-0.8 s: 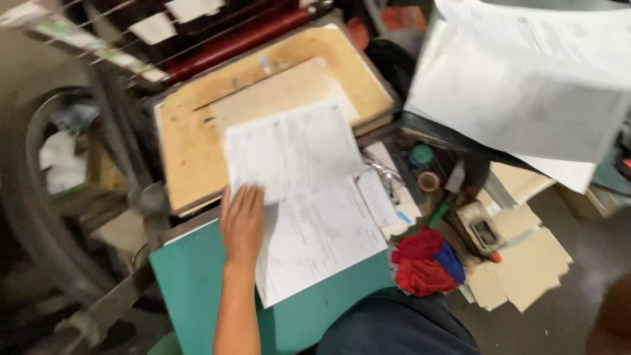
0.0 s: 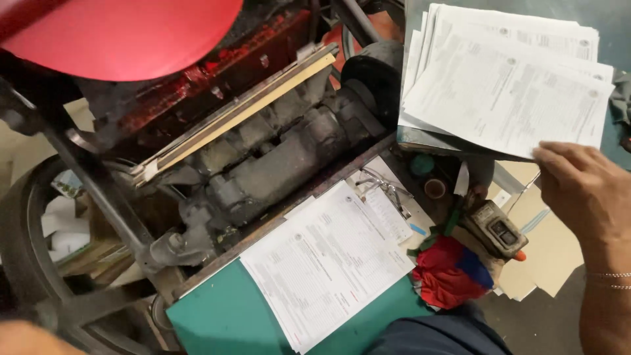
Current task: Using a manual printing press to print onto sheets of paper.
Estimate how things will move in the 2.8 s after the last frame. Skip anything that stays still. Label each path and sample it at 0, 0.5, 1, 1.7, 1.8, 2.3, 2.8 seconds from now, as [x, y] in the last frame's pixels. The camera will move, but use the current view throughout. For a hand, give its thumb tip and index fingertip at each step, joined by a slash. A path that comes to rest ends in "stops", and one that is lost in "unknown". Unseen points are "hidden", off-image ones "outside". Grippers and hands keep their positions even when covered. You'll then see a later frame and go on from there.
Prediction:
bundle of white forms: [508, 94] [505, 106] [514, 103] [515, 112] [514, 113] [520, 107] [520, 110]
metal press lever: [96, 314] [90, 232] stops
right hand: [536, 162]/[541, 155] [531, 151]/[518, 145] [584, 144]/outside [572, 155]/[576, 146] [571, 154]/[567, 148] [576, 147]/[578, 144] [574, 149]/[614, 127]

